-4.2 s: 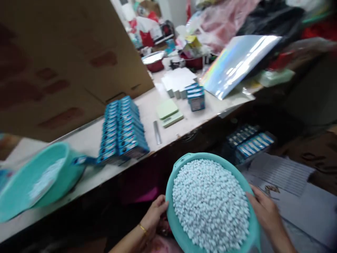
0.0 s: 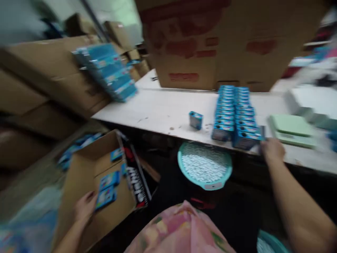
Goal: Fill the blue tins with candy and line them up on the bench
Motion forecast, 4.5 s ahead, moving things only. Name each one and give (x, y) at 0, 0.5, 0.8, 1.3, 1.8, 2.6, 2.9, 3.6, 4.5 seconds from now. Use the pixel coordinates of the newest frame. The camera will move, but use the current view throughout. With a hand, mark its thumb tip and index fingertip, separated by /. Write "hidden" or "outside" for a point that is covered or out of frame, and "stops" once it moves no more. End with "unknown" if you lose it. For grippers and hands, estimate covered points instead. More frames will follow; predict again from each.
narrow metal scoop: (262, 137) (236, 157) (217, 171) (227, 173) (201, 158) (201, 154) (203, 154) (205, 162) (200, 153)
blue candy tin: (106, 197) (100, 198) (86, 189) (170, 162) (185, 157) (190, 157) stops

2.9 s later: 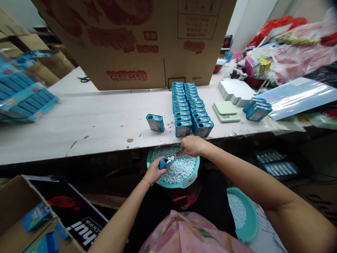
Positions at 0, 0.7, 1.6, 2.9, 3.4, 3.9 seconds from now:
narrow metal scoop: (175, 156) (179, 160) (171, 156) (176, 154) (172, 155) (189, 160)
left hand: (167, 168)/(166, 159) (164, 165)/(162, 160) (165, 168)/(165, 158) (163, 166)/(161, 157) (166, 166)/(166, 156) (161, 163)/(159, 159)
right hand: (186, 151)/(184, 150) (183, 160)/(180, 161) (180, 151)/(177, 149) (187, 155)/(185, 157) (181, 152)/(179, 151) (197, 158)/(193, 160)

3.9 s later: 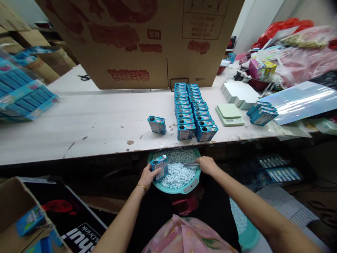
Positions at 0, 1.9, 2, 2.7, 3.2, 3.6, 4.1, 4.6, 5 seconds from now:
narrow metal scoop: (191, 164) (191, 160) (189, 160) (179, 167) (178, 169) (178, 169) (181, 166) (180, 169) (182, 170)
blue candy tin: (157, 124) (157, 124) (157, 124) (157, 124) (155, 124) (149, 124) (161, 107) stops
blue candy tin: (160, 167) (153, 168) (148, 153) (154, 131) (154, 133) (154, 132) (166, 116) stops
left hand: (162, 168)/(160, 163) (152, 173)/(156, 161) (149, 157)/(147, 148) (152, 134)/(150, 125) (151, 122)/(152, 116) (151, 136)/(139, 119) (160, 121)/(156, 104) (169, 118)/(169, 116) (170, 118)/(165, 106)
right hand: (200, 163)/(195, 164) (202, 159)/(198, 161) (199, 161)/(196, 163) (190, 168)/(188, 172) (187, 170)/(186, 175) (187, 170)/(185, 176) (190, 168)/(188, 173) (189, 171)/(186, 175) (191, 172)/(188, 176)

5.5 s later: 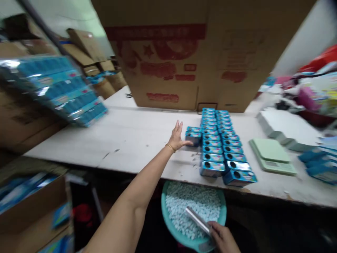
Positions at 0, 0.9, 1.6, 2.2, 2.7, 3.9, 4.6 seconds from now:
narrow metal scoop: (198, 220) (196, 218) (203, 215) (195, 219) (199, 202) (197, 209) (200, 206)
blue candy tin: hidden outside (167, 252) outside (169, 216) (186, 214) (182, 207)
left hand: (190, 144)/(183, 123) outside/(72, 251) (172, 251)/(163, 230) (182, 252)/(182, 232) (175, 226)/(166, 199) (186, 224)/(186, 198) (187, 213)/(179, 190)
right hand: (210, 229)/(205, 228) (203, 231)/(204, 226) (207, 237)/(206, 229) (206, 235)/(203, 234) (202, 205)/(199, 204) (207, 211)/(204, 203) (207, 210)/(202, 207)

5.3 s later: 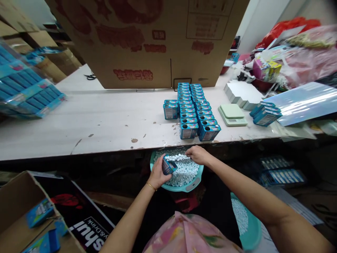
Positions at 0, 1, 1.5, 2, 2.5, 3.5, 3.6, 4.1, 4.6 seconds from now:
narrow metal scoop: (177, 157) (182, 162) (181, 157) (175, 157) (178, 158) (187, 164) (187, 164) (178, 158) (175, 159)
left hand: (170, 174)/(166, 154) (173, 167)/(165, 155) (168, 172)/(162, 154) (171, 174)/(167, 155) (172, 174)/(169, 155) (171, 169)/(163, 155) (170, 170)/(161, 155) (170, 174)/(165, 156) (169, 175)/(163, 157)
right hand: (191, 156)/(185, 157) (187, 165)/(183, 164) (192, 156)/(186, 157) (184, 156)/(181, 153) (186, 154)/(185, 152) (189, 163)/(185, 162) (189, 162)/(185, 162) (190, 157)/(185, 159) (183, 155)/(180, 153)

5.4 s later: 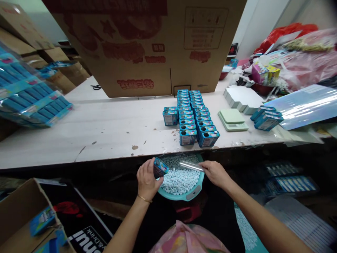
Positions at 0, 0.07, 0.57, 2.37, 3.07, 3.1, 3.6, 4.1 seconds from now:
narrow metal scoop: (191, 166) (194, 168) (192, 180) (188, 180) (169, 183) (171, 181) (185, 170) (180, 169)
blue candy tin: (160, 167) (156, 163) (172, 123) stops
blue candy tin: (48, 248) (48, 248) hidden outside (177, 211) (175, 210) (159, 176) (158, 172)
left hand: (161, 175)/(154, 158) (160, 168)/(149, 152) (173, 128)/(161, 121) outside (180, 228)/(174, 192) (178, 225)/(173, 192) (159, 178)/(158, 174) (159, 176)/(156, 169)
right hand: (204, 168)/(197, 167) (206, 169)/(198, 169) (201, 183)/(195, 182) (194, 184)/(193, 181) (179, 188)/(175, 188) (181, 187)/(176, 186) (190, 171)/(187, 172) (187, 169)/(184, 169)

